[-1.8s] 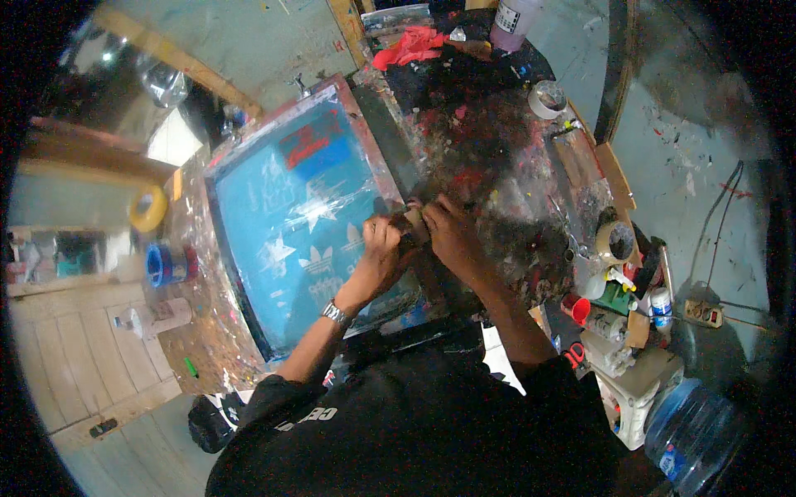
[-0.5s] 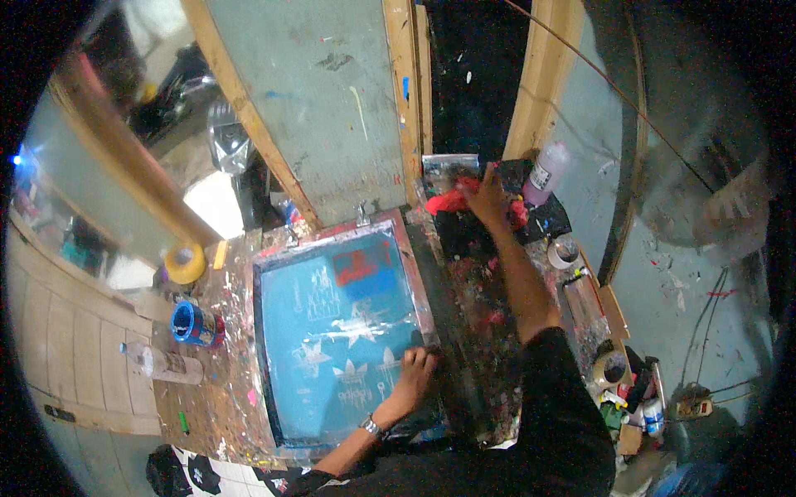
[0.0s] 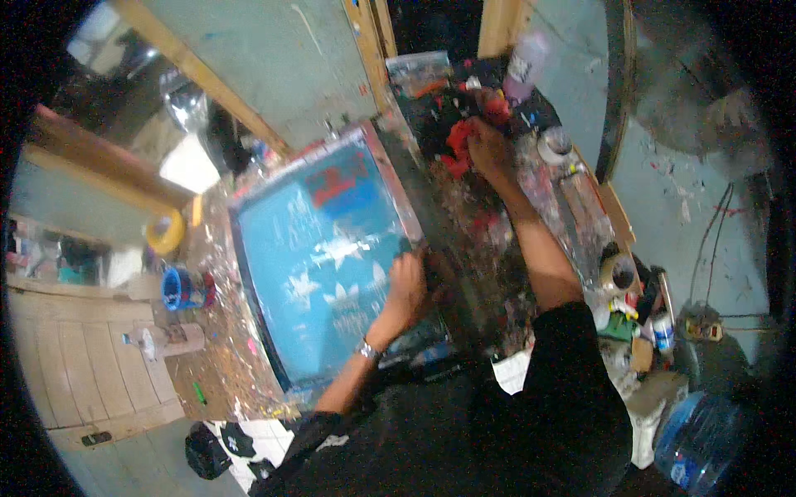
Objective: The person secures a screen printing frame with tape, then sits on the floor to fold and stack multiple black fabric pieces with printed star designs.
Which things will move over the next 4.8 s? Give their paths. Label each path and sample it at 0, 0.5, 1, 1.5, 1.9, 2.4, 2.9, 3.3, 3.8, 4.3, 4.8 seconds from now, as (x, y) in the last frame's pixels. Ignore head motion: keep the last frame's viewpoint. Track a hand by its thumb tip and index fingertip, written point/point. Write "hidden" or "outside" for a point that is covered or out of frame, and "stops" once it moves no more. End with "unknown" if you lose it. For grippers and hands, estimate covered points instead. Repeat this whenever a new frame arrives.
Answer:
red rag: (460, 145) (443, 245) (495, 308) (490, 272) (416, 218) (372, 210) (442, 92) (443, 108) (443, 108) hidden hidden
small wooden squeegee: (417, 258) (418, 253) (435, 262) (407, 113) (434, 137) (434, 137) hidden hidden hidden hidden hidden
left hand: (435, 285)/(424, 252) (435, 286)/(428, 251) (436, 277)/(426, 242) (453, 143)/(435, 116) (397, 186)/(413, 186) (390, 211)/(390, 200) (445, 93)/(438, 91) (383, 190)/(362, 164) (289, 390)/(266, 394) (392, 454)/(400, 439) (338, 424)/(337, 442)
right hand: (465, 143)/(467, 128) (441, 244)/(444, 232) (497, 289)/(493, 274) (530, 258)/(518, 245) (417, 219)/(424, 191) (386, 221)/(397, 187) (504, 247)/(517, 222) (576, 199)/(593, 178) (460, 194)/(461, 169) (296, 393)/(269, 381) (295, 381)/(275, 369)

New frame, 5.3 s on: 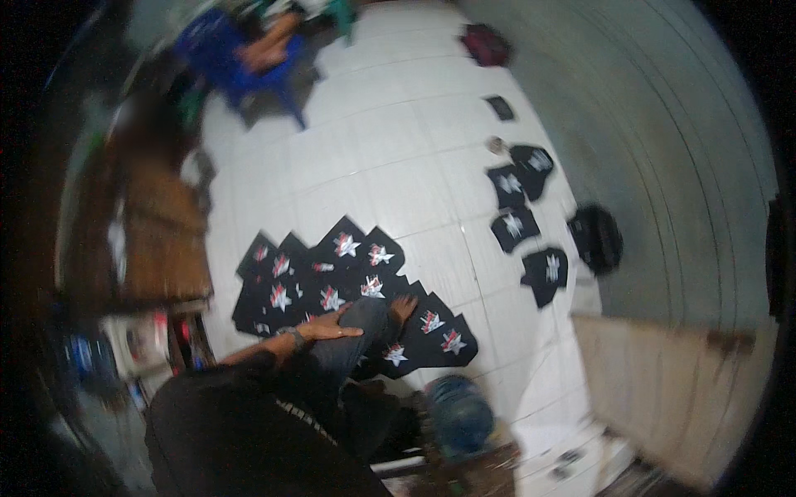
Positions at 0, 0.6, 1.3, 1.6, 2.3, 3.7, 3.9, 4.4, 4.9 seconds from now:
black fabric piece with star print: (280, 297) (280, 297) (280, 297) (360, 252) (349, 215) hidden hidden hidden hidden
black fabric piece with star print: hidden (379, 256) (379, 256) (384, 260) (379, 218) hidden hidden hidden hidden
black fabric piece with star print: hidden hidden hidden hidden (348, 256) (368, 211) (367, 213) (382, 214) (387, 221)
black fabric piece with star print: (323, 267) (323, 267) (323, 267) (323, 267) (323, 267) (328, 264) (329, 268) (353, 201) (360, 200)
left hand: (361, 335)/(350, 309) (430, 274)/(394, 294) (380, 216)/(380, 228) (402, 250)/(397, 258) (388, 198)/(383, 196) (358, 258)/(342, 269) (350, 269)/(343, 271) (368, 217)/(357, 227) (369, 230)/(367, 237)
right hand: (456, 378)/(460, 377) (476, 219)/(479, 217) (332, 204)/(323, 206) (346, 233)/(339, 232) (357, 199)/(360, 198) (363, 192)/(357, 190) (360, 195)/(353, 192) (347, 184)/(351, 194) (373, 178)/(374, 177)

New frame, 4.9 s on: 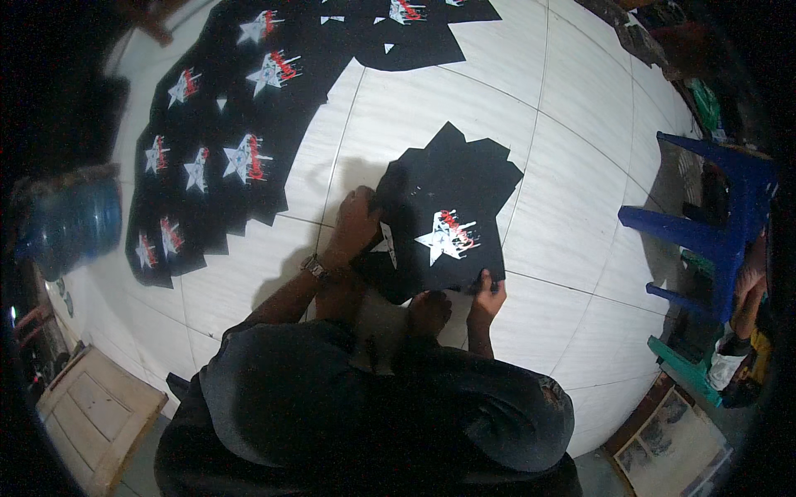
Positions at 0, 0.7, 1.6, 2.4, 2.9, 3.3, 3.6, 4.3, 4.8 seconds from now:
black fabric piece with star print: (448, 234) (428, 225) (491, 176) (395, 244) (421, 251) (422, 255) (502, 344) hidden hidden
black fabric piece with star print: (246, 159) (246, 159) (246, 159) (246, 159) (246, 159) (246, 159) (246, 159) (238, 161) (366, 229)
left hand: (381, 207)/(371, 196) (390, 196)/(380, 177) (448, 163)/(456, 133) (386, 196)/(389, 177) (395, 216)/(393, 210) (438, 218)/(442, 203) (371, 205)/(379, 193) (263, 186)/(246, 160) (369, 263)/(367, 239)
right hand: (476, 273)/(477, 273) (453, 232)/(462, 229) (497, 203)/(504, 187) (434, 233)/(443, 219) (450, 261)/(460, 243) (448, 259)/(460, 232) (500, 363)/(509, 355) (535, 264)/(536, 257) (390, 227)/(390, 214)

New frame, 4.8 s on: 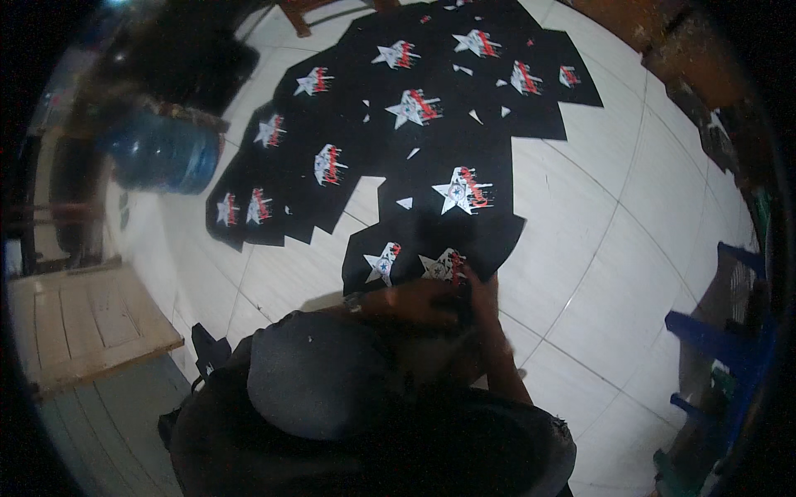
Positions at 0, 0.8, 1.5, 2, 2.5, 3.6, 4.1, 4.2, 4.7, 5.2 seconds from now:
black fabric piece with star print: (444, 267) (451, 323) hidden hidden hidden hidden hidden hidden hidden hidden
black fabric piece with star print: (463, 190) (472, 204) (481, 240) (560, 454) hidden hidden hidden hidden (529, 462) (529, 462)
black fabric piece with star print: (525, 80) (525, 80) (525, 80) (525, 80) (531, 80) (533, 88) (528, 95) (530, 113) (485, 274) (478, 264)
black fabric piece with star print: (570, 76) (570, 76) (570, 76) (570, 76) (570, 76) (560, 56) (573, 74) (584, 98) (577, 300) (536, 313)
black fabric piece with star print: (476, 45) (476, 45) (476, 45) (476, 45) (476, 45) (483, 57) (488, 57) (499, 68) (558, 210) (555, 209)
black fabric piece with star print: hidden hidden hidden hidden hidden outside (476, 5) (490, 10) (562, 143) (560, 141)
left hand: (435, 298)/(441, 277) (441, 215)/(417, 183) (451, 202)/(462, 174) (518, 251)/(535, 228) (512, 109)/(521, 79) (512, 120)/(504, 84) (502, 121)/(506, 86) (493, 132)/(506, 104) (456, 312)/(475, 303) (457, 271)/(467, 266)
right hand: (465, 273)/(467, 262) (487, 319)/(496, 299) (515, 432)/(531, 441) (564, 444)/(564, 440) (577, 380)/(591, 374) (546, 79)/(571, 98) (538, 101)/(537, 97) (536, 122)/(537, 117) (541, 314)/(544, 310) (557, 339)/(553, 337)

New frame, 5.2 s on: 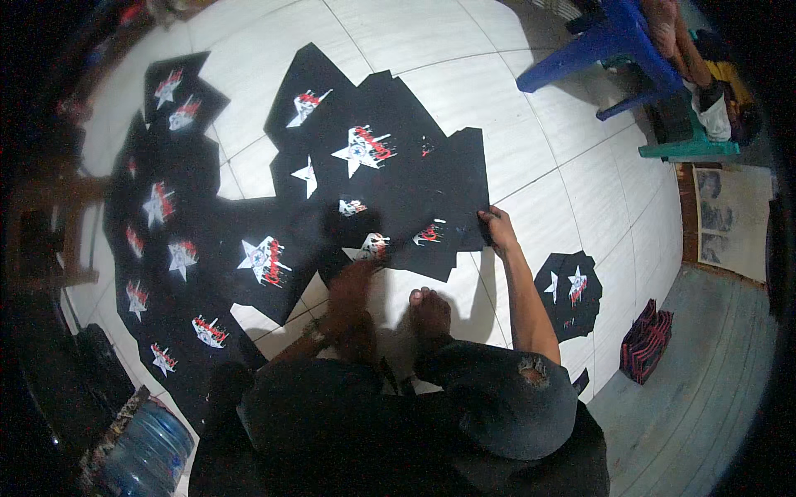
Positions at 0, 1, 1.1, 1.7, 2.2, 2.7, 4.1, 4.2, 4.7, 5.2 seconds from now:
black fabric piece with star print: (371, 248) (419, 219) (419, 219) (419, 219) (436, 233) (566, 293) (562, 302) (562, 302) hidden hidden
black fabric piece with star print: (445, 217) (474, 184) (474, 184) (461, 181) (475, 185) (454, 170) (373, 224) (387, 221) (561, 295) (556, 301)
black fabric piece with star print: (364, 149) (364, 149) (364, 149) (364, 149) (364, 149) (364, 149) (364, 149) (364, 149) (342, 170) (408, 186)
left hand: (365, 274)/(365, 263) (388, 221)/(368, 191) (353, 210)/(331, 191) (378, 254)/(362, 223) (377, 256)/(372, 226) (381, 263)/(375, 230) (343, 267)/(319, 242) (345, 266)/(321, 240) (391, 242)/(377, 211) (317, 176)/(297, 159)
right hand: (480, 212)/(477, 213) (373, 260)/(378, 203) (339, 282)/(351, 219) (487, 202)/(490, 206) (466, 226)/(475, 216) (582, 276)/(585, 266) (404, 206)/(422, 189) (420, 206)/(431, 193) (586, 283)/(595, 285) (441, 224)/(458, 212)

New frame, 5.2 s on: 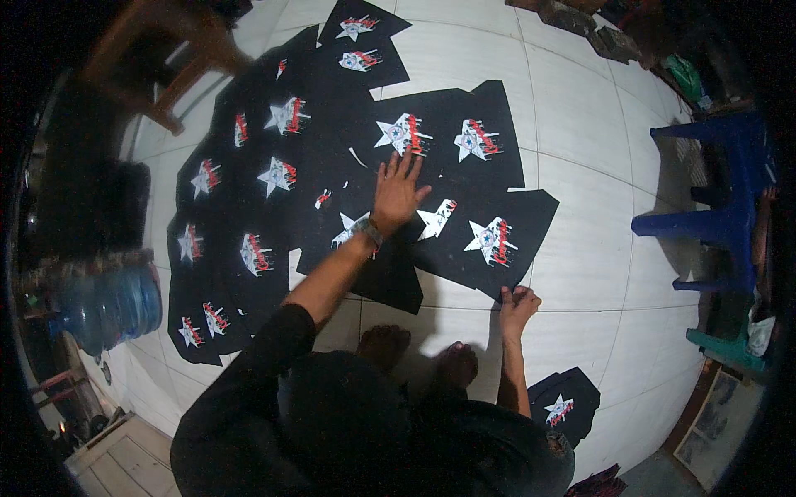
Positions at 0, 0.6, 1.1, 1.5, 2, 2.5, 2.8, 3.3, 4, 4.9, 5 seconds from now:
black fabric piece with star print: (493, 240) (515, 274) (571, 262) stops
black fabric piece with star print: (352, 236) (352, 236) (360, 247) (489, 289) hidden hidden hidden hidden hidden hidden hidden
black fabric piece with star print: (437, 219) (437, 219) (437, 219) (452, 225) (489, 308) (470, 324) (469, 320) (465, 332) hidden hidden hidden
black fabric piece with star print: (476, 140) (476, 140) (476, 140) (476, 140) (476, 140) (477, 137) (464, 144) (472, 280) (464, 279) (450, 300) (447, 300)
black fabric piece with star print: hidden hidden (338, 208) (338, 208) (338, 208) (338, 208) (338, 208) (338, 208) (338, 208) (337, 179) (354, 200)
left hand: (428, 184)/(420, 160) (514, 333)/(522, 315) (404, 292)/(405, 268) (465, 274)/(477, 251) (474, 337)/(483, 323) (486, 191)/(485, 188) (482, 200)/(485, 193) (461, 285)/(467, 271) (436, 270)/(429, 241) (364, 209)/(364, 202) (379, 225)/(382, 223)
right hand: (501, 288)/(521, 286) (540, 312)/(538, 303) (551, 295)/(563, 287) (509, 323)/(509, 315) (524, 329)/(510, 322) (502, 341)/(504, 330) (513, 326)/(505, 324) (524, 315)/(506, 308) (499, 289)/(495, 278) (490, 287)/(493, 276) (490, 285)/(492, 275)

